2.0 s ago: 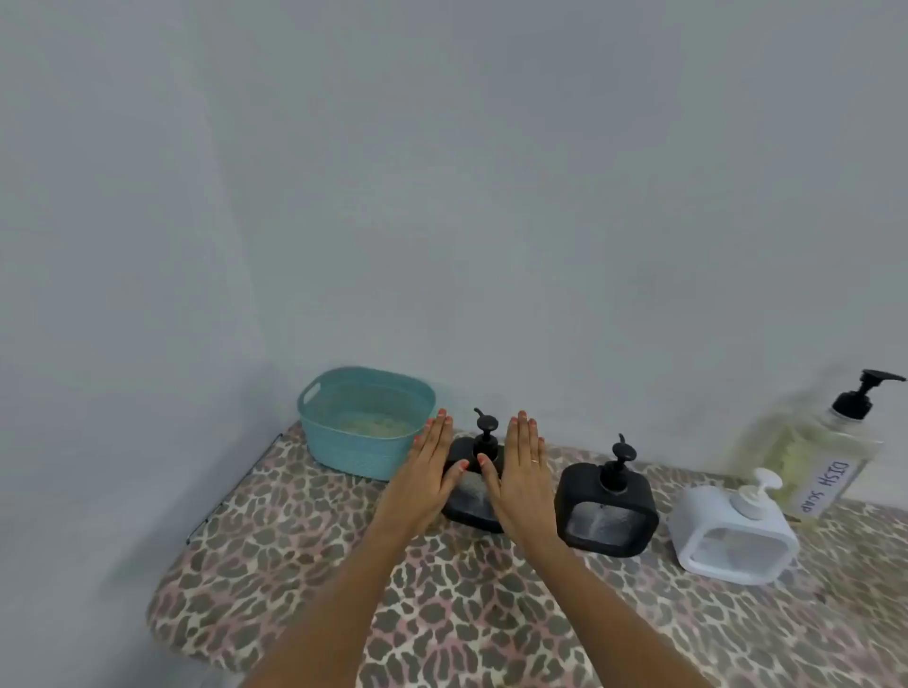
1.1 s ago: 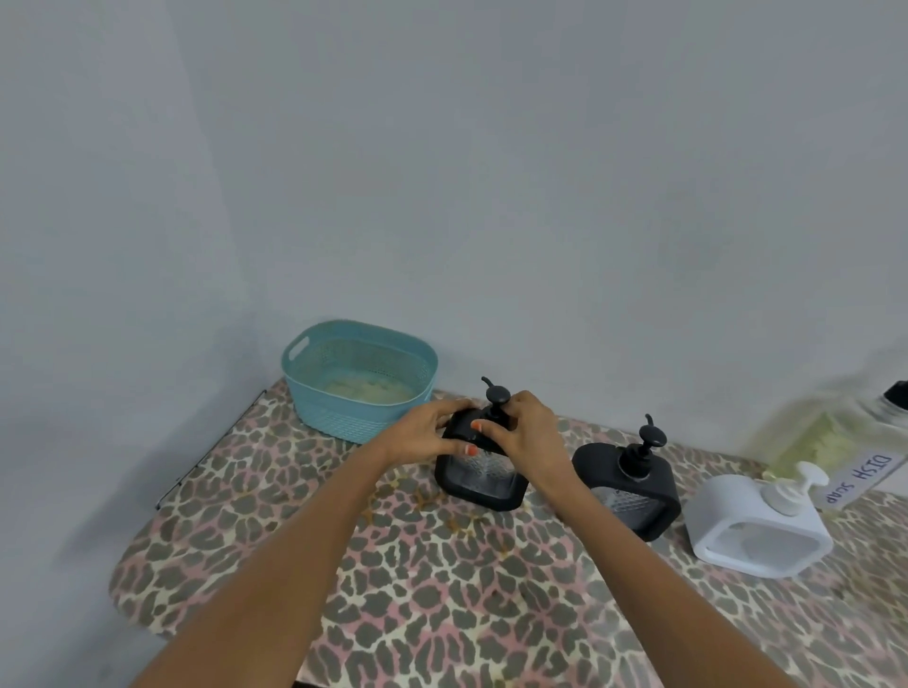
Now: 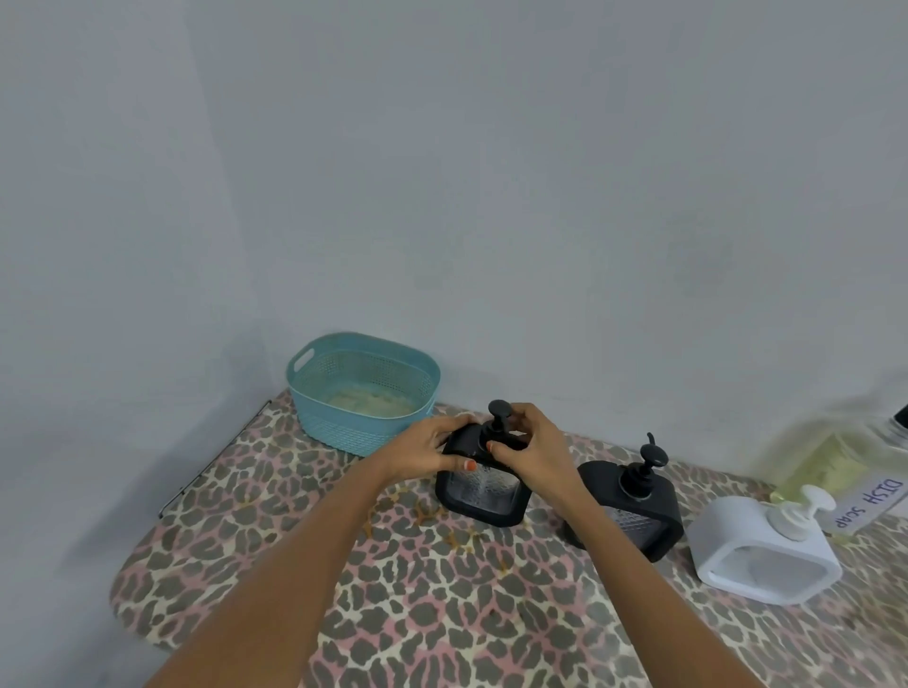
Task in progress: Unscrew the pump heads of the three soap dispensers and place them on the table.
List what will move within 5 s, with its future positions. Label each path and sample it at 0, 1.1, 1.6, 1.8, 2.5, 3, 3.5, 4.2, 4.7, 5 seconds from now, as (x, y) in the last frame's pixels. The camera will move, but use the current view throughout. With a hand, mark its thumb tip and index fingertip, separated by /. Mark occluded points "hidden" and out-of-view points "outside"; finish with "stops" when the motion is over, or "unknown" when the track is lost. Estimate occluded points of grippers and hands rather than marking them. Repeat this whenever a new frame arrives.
black dispenser pump head: (495, 430) (493, 429) (498, 409) (502, 390) (500, 424) (462, 560) (463, 564) (468, 570) hidden hidden
left hand: (473, 466)/(470, 417) (474, 467)/(472, 418) (474, 467)/(471, 419) (474, 467)/(475, 424) (472, 468)/(471, 419) (473, 465)/(471, 417) (475, 464)/(475, 416) (546, 456)/(553, 415) (619, 517)/(610, 448) (614, 512)/(616, 464)
right hand: (486, 439)/(497, 410) (484, 440)/(500, 415) (485, 411)/(498, 395) (491, 392)/(504, 375) (492, 416)/(517, 398) (453, 538)/(469, 544) (459, 536)/(470, 551) (597, 482)/(600, 491) (622, 479)/(647, 464) (617, 471)/(629, 465)

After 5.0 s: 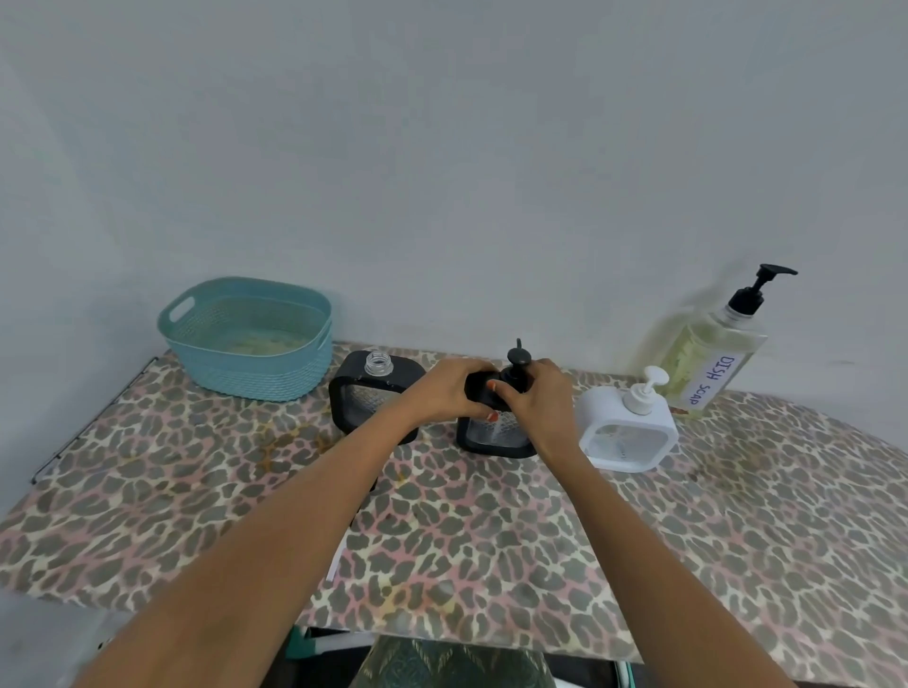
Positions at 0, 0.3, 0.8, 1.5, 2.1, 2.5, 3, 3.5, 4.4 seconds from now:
black dispenser pump head: (516, 373) (515, 372) (515, 374) (514, 375) (515, 375) (515, 374) (524, 354) (553, 310) (498, 496)
right hand: (495, 377)/(509, 371) (501, 385)/(505, 365) (499, 385)/(524, 354) (502, 391)/(522, 352) (490, 386)/(523, 358) (498, 384)/(523, 355) (510, 359)/(528, 338) (539, 308)/(563, 286) (489, 483)/(499, 491)

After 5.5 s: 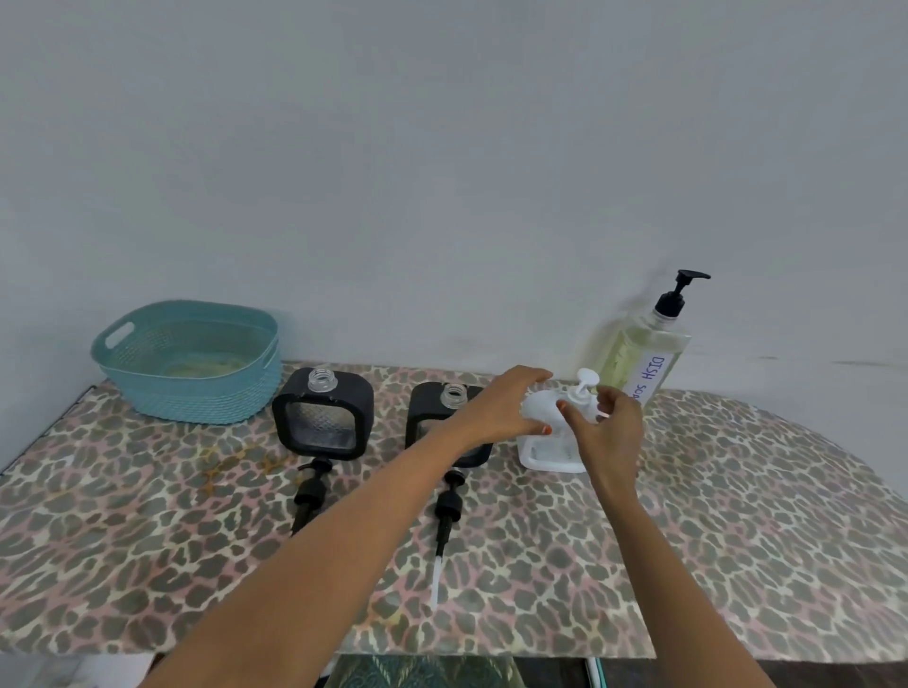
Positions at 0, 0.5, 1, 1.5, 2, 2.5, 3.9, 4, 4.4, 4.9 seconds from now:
white dispenser pump head: (580, 394) (579, 395) (579, 396) (578, 395) (578, 394) (578, 395) (595, 360) (601, 349) (635, 320) (592, 485)
left hand: (550, 425)/(546, 368) (558, 430)/(550, 406) (557, 432)/(552, 401) (556, 431)/(550, 407) (556, 432)/(553, 406) (558, 433)/(553, 402) (556, 434)/(553, 404) (556, 434)/(551, 404) (557, 433)/(550, 394) (555, 435)/(550, 394)
right hand: (559, 400)/(590, 390) (559, 399)/(572, 394) (557, 405)/(576, 391) (556, 401)/(585, 379) (554, 402)/(587, 379) (555, 401)/(584, 377) (583, 372)/(592, 348) (589, 357)/(600, 333) (621, 325)/(641, 298) (578, 478)/(592, 476)

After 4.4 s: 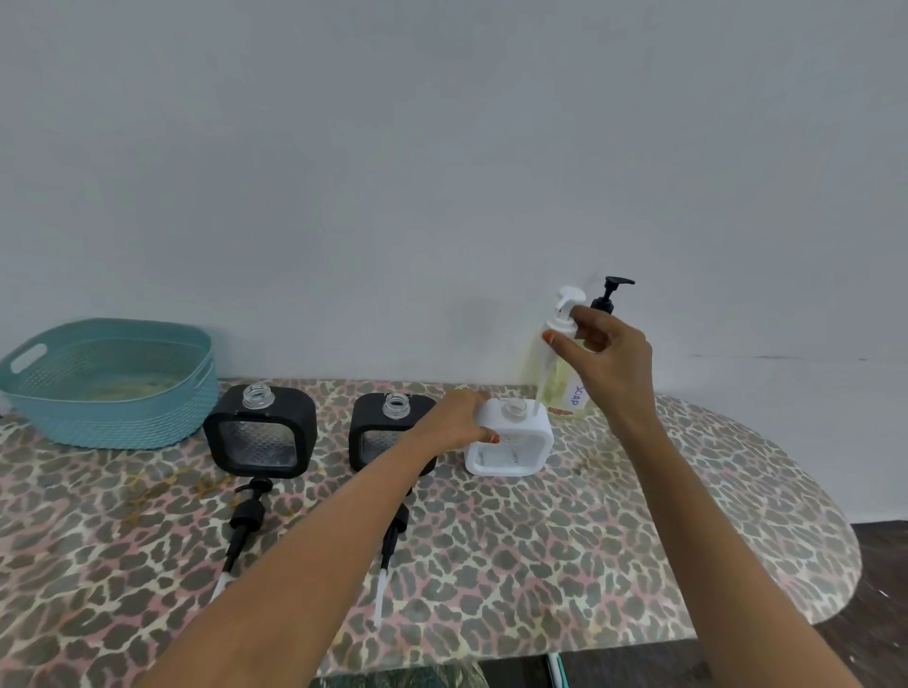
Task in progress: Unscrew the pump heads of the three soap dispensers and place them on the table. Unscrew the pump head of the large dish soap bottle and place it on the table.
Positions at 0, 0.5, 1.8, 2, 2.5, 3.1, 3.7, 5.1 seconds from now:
white dispenser pump head: (562, 323) (534, 484) (520, 515) stops
large clear dish soap bottle: (572, 374) (572, 374) (572, 374) (572, 374) (580, 365) (584, 375) (623, 397) (463, 529)
large black pump head with long tube: (603, 304) (603, 304) (603, 304) (603, 304) (601, 306) (604, 333) (647, 317) (488, 433)
left hand: (500, 437)/(493, 398) (498, 438)/(494, 399) (522, 403)/(504, 358) (537, 378)/(521, 347) (582, 345)/(572, 296) (583, 375)/(568, 330) (618, 377)/(603, 323) (467, 495)/(459, 435)
right hand: (549, 329)/(567, 303) (519, 479)/(534, 475) (574, 439)/(582, 445) (604, 388)/(615, 382) (583, 355)/(595, 314) (583, 380)/(606, 334) (623, 391)/(637, 324) (467, 496)/(486, 423)

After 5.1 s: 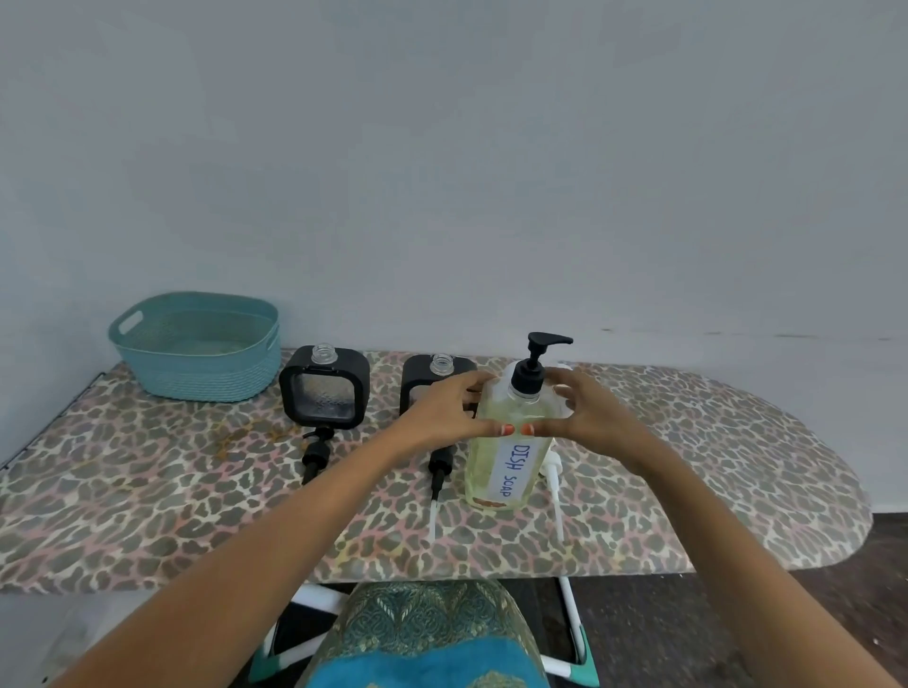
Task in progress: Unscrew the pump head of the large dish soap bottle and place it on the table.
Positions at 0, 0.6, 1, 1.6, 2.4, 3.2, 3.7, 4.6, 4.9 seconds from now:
large black pump head with long tube: (528, 376) (531, 368) (530, 368) (530, 366) (528, 368) (529, 368) (529, 368) (578, 294) (649, 273)
left hand: (509, 430)/(500, 384) (533, 431)/(507, 378) (530, 434)/(507, 378) stops
right hand: (510, 428)/(524, 374) (507, 376)/(513, 372) (509, 381)/(511, 369) (505, 373)/(525, 345) (514, 388)/(520, 354) (502, 377)/(524, 345) (503, 373)/(530, 346) (558, 298)/(569, 285) (636, 265)/(649, 256)

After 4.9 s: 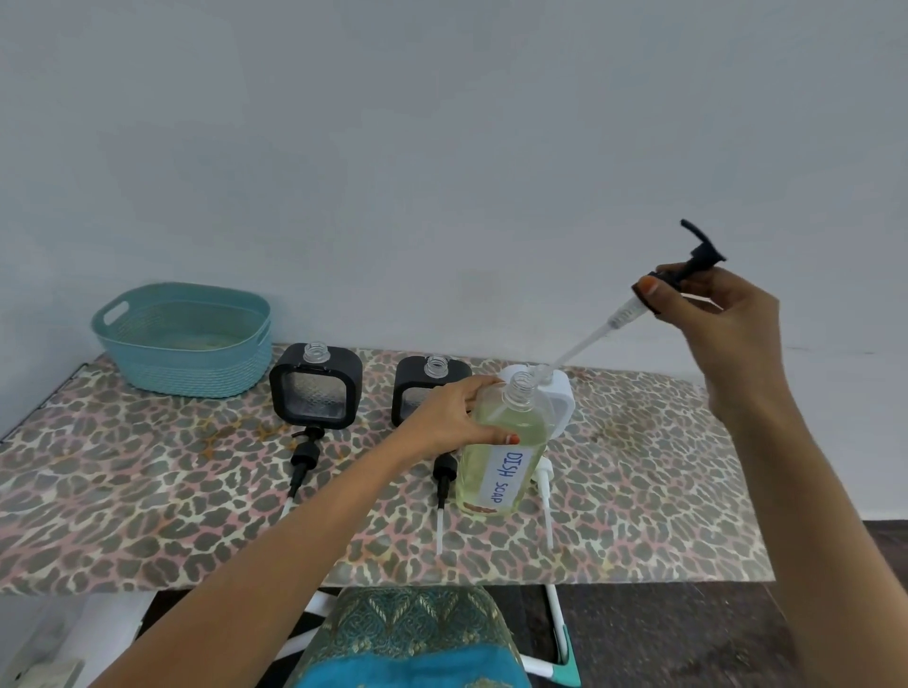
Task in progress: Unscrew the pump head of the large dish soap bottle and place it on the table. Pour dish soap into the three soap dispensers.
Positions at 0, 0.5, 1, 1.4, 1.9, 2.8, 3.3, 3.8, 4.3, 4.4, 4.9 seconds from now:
large black pump head with long tube: (654, 288) (721, 300) (754, 308) (795, 332) (786, 496) (718, 520) (715, 519) stops
left hand: (517, 442)/(500, 381) (516, 441)/(503, 382) (515, 441)/(502, 382) (516, 442)/(503, 383) (512, 441)/(500, 382) (502, 441)/(507, 385) (510, 441)/(506, 385) (513, 442)/(508, 387) (507, 426)/(489, 362) (467, 388)/(455, 336) (323, 370)/(302, 320)
right hand: (639, 278)/(653, 268) (736, 282)/(723, 281) (780, 288)/(762, 283) (832, 311)/(808, 305) (788, 472)/(783, 491) (717, 493)/(733, 534) (677, 451)/(676, 469) (503, 476)/(526, 412) (486, 469)/(502, 426) (484, 468)/(499, 429) (490, 476)/(499, 431)

